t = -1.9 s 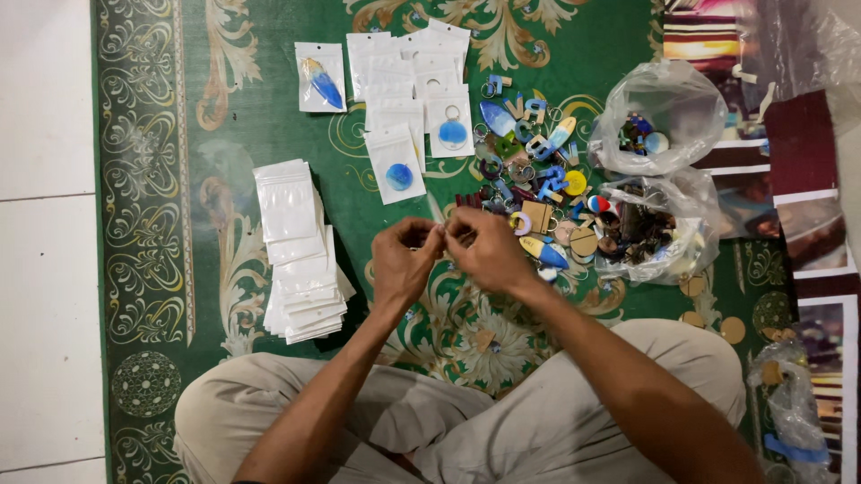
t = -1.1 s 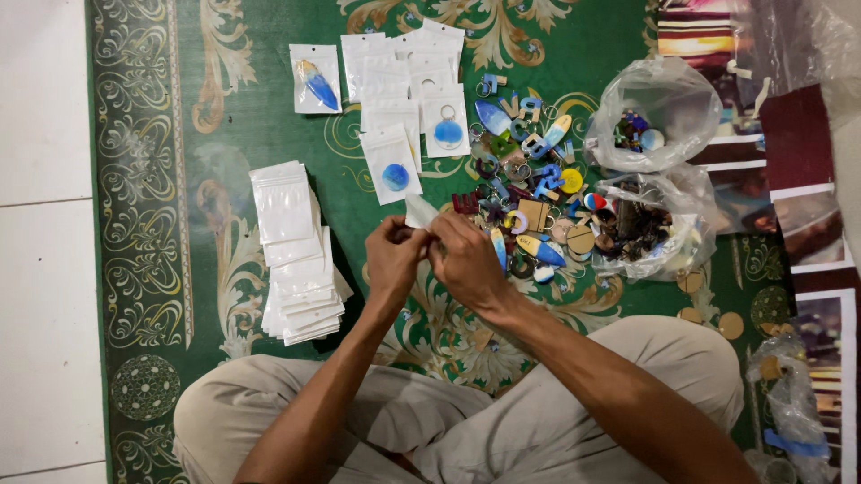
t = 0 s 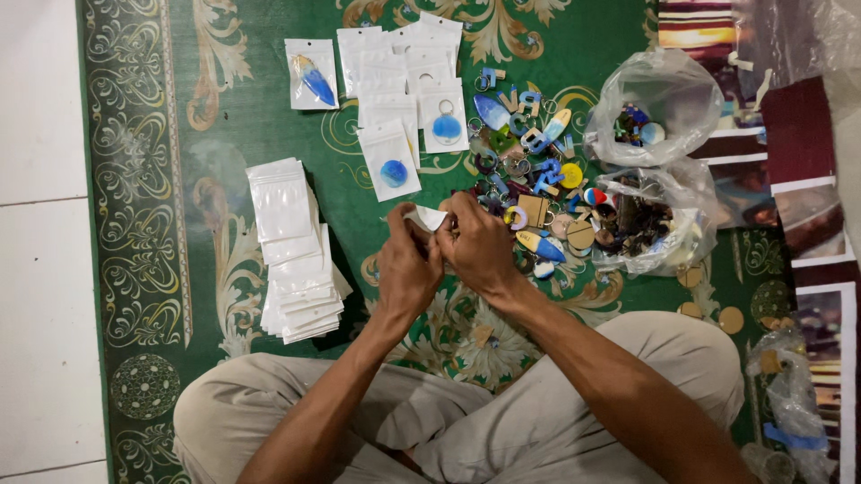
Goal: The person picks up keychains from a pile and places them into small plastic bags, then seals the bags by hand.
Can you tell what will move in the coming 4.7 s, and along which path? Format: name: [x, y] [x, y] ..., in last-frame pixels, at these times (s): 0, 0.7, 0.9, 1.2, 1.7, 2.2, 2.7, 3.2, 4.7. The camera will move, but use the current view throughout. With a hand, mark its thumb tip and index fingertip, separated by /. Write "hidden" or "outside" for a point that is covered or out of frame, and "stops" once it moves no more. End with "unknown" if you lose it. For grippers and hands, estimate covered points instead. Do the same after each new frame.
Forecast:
small white zip bag with clear front: [426, 219] [420, 240] [422, 243] [429, 244] [433, 246] [432, 228] [430, 237] [422, 240] [388, 215]
left hand: [430, 244]/[411, 207] [434, 255]/[429, 210] [425, 254]/[426, 209] [437, 258]/[436, 214] [436, 263]/[443, 215] [437, 255]/[429, 206] [431, 252]/[434, 214] [423, 255]/[434, 222] [377, 193]/[373, 201]
right hand: [449, 221]/[445, 218] [438, 230]/[425, 226] [420, 237]/[421, 227] [423, 231]/[415, 234] [423, 268]/[423, 280] [429, 245]/[429, 268] [412, 269]/[405, 260] [403, 256]/[405, 244] [421, 238]/[429, 242]

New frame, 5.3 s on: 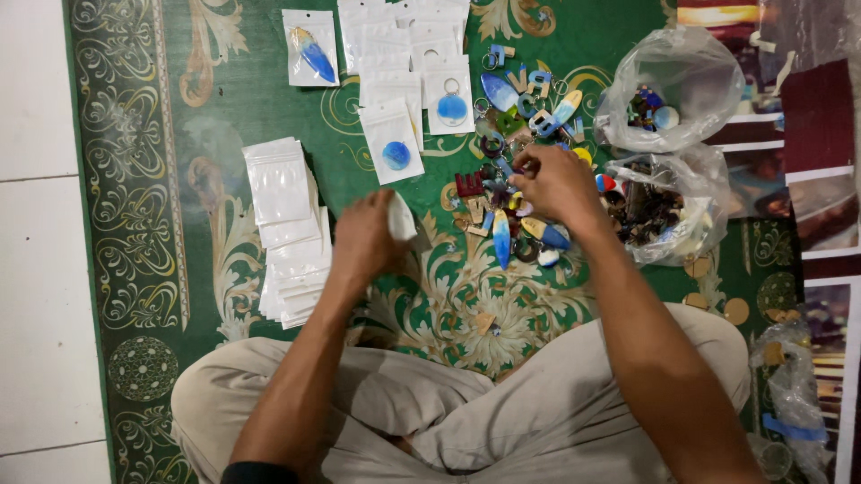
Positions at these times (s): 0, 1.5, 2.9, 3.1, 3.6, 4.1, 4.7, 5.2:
dark maroon and blue letter C keychain: [492, 144] [492, 144] [501, 156] [498, 123] [442, 167] [449, 172] stops
left hand: [410, 247]/[391, 194] [421, 253]/[412, 202] [423, 252]/[411, 202] [436, 238]/[413, 189] [417, 219]/[428, 168] [411, 226]/[432, 180] [405, 222]/[429, 171] [402, 230]/[437, 179]
right hand: [511, 184]/[511, 174] [509, 188]/[521, 176] [499, 166]/[503, 159] [509, 136]/[508, 131] [458, 161]/[445, 160] [459, 160]/[453, 160] [462, 171]/[460, 152] [462, 176]/[460, 154]

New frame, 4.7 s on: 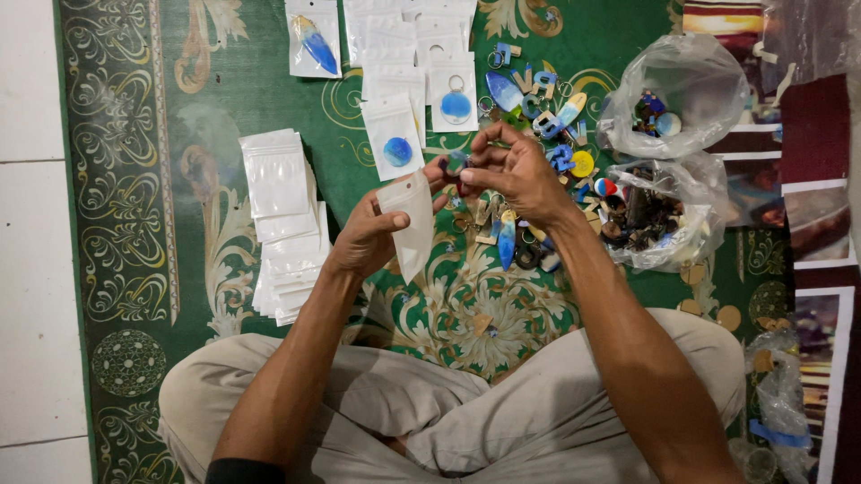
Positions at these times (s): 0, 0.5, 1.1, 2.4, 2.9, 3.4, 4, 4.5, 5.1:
small white zip bag with clear front: [409, 225] [411, 231] [410, 223] [416, 207] [422, 211] [413, 228] [427, 219] stops
dark maroon and blue letter C keychain: [453, 164] [456, 168] [461, 179] [426, 204] [425, 211] [424, 219] [436, 212] stops
left hand: [409, 221]/[434, 170] [406, 230]/[442, 179] [418, 233]/[441, 174] [443, 228]/[422, 161] [449, 234]/[428, 160] [423, 224]/[424, 180] [426, 195]/[426, 184] [427, 197]/[423, 187] [437, 203]/[432, 187]
right hand: [468, 171]/[465, 151] [468, 176]/[465, 154] [476, 170]/[467, 153] [434, 197]/[433, 184] [424, 210]/[425, 200] [436, 205]/[431, 192] [454, 188]/[449, 178] [445, 188]/[441, 179] [443, 200]/[439, 184]

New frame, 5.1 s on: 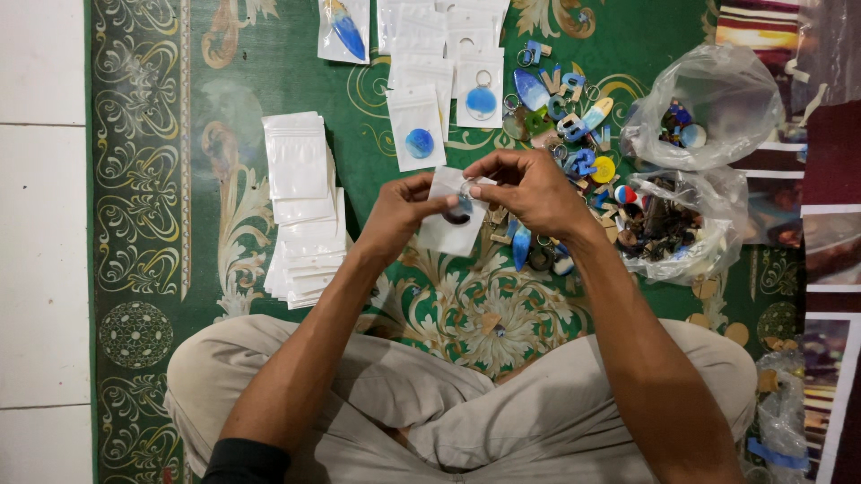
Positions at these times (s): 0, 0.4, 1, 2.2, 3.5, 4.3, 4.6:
dark maroon and blue letter C keychain: [457, 210] [451, 212] [446, 222] [439, 219] [442, 218] [438, 226] [439, 225]
left hand: [461, 198]/[457, 182] [461, 201]/[457, 186] [465, 216]/[459, 188] [460, 208]/[454, 192] [446, 192]/[456, 184] [454, 195]/[457, 189] [449, 188]/[452, 191]
right hand: [469, 195]/[465, 178] [467, 205]/[468, 184] [463, 206]/[470, 196] [471, 206]/[466, 185] [470, 196]/[469, 176] [458, 198]/[458, 193] [455, 195]/[459, 195]

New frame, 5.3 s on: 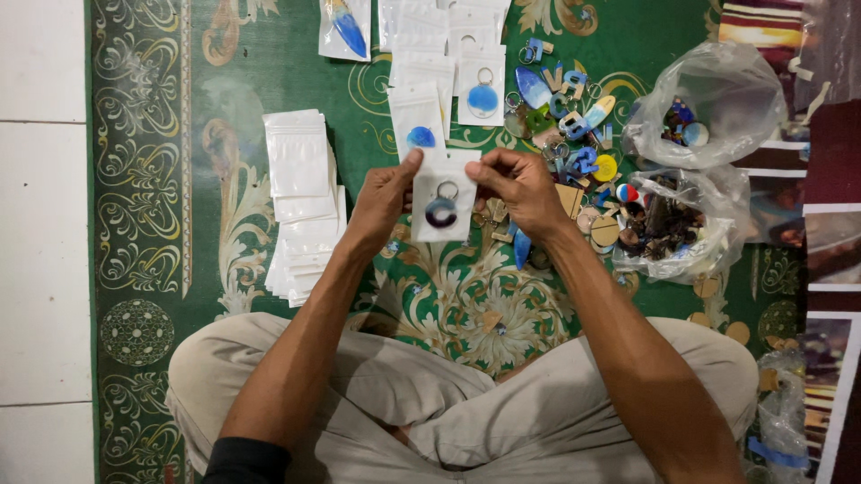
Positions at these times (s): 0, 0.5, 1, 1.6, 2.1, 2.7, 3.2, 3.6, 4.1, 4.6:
small white zip bag with clear front: [443, 196] [445, 167] [469, 127] [377, 56] stops
dark maroon and blue letter C keychain: [441, 214] [443, 182] [468, 138] [378, 69] stops
small white zip bag with clear front: [296, 155] [296, 155] [296, 155] [411, 209] [319, 189] [504, 205] [550, 184] [562, 203] [517, 222] [517, 214]
left hand: [427, 158]/[437, 191] [435, 159]/[429, 159] [416, 201]/[392, 188] [395, 209]/[381, 207] [293, 194]/[285, 198] [467, 232]/[468, 241] [507, 233]/[484, 195] [501, 219]/[504, 217] [483, 230]/[477, 238] [485, 213]/[479, 224]
right hand: [467, 168]/[472, 177] [459, 188]/[465, 190] [480, 146]/[478, 149] [492, 213]/[495, 207] [495, 268]/[489, 256] [484, 202]/[480, 215] [498, 217]/[508, 233] [496, 235]/[505, 243] [498, 223]/[504, 236] [493, 226]/[500, 231]

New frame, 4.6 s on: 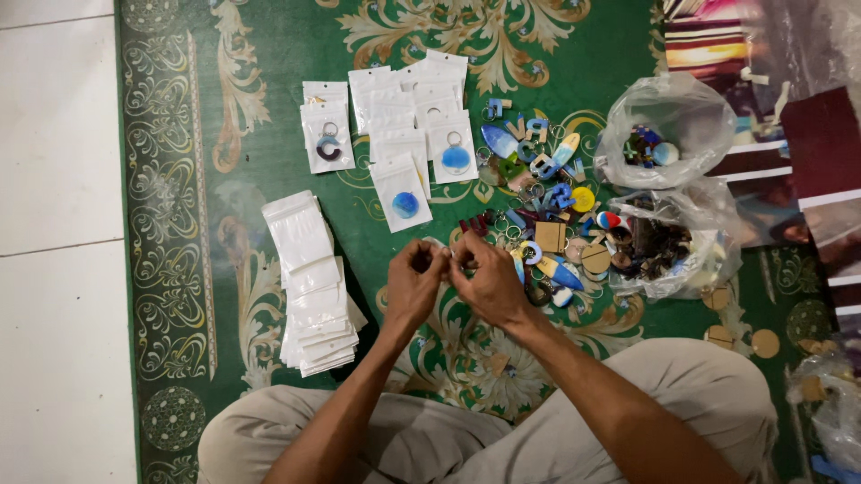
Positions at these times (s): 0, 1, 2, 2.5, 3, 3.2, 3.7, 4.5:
small white zip bag with clear front: [441, 250] [441, 237] [438, 253] [448, 252] [454, 275] [454, 269] [432, 250] [402, 237]
left hand: [443, 251]/[440, 262] [436, 258]/[437, 259] [463, 271]/[435, 222] [452, 277]/[448, 236] [467, 279]/[463, 246] [462, 275]/[460, 238] [441, 265]/[438, 222] [434, 246]/[402, 205]
right hand: [450, 262]/[456, 265] [464, 259]/[465, 259] [451, 248]/[454, 236] [439, 263]/[433, 288] [444, 293]/[449, 303] [438, 288]/[443, 294] [450, 263]/[445, 249] [526, 210]/[534, 191]

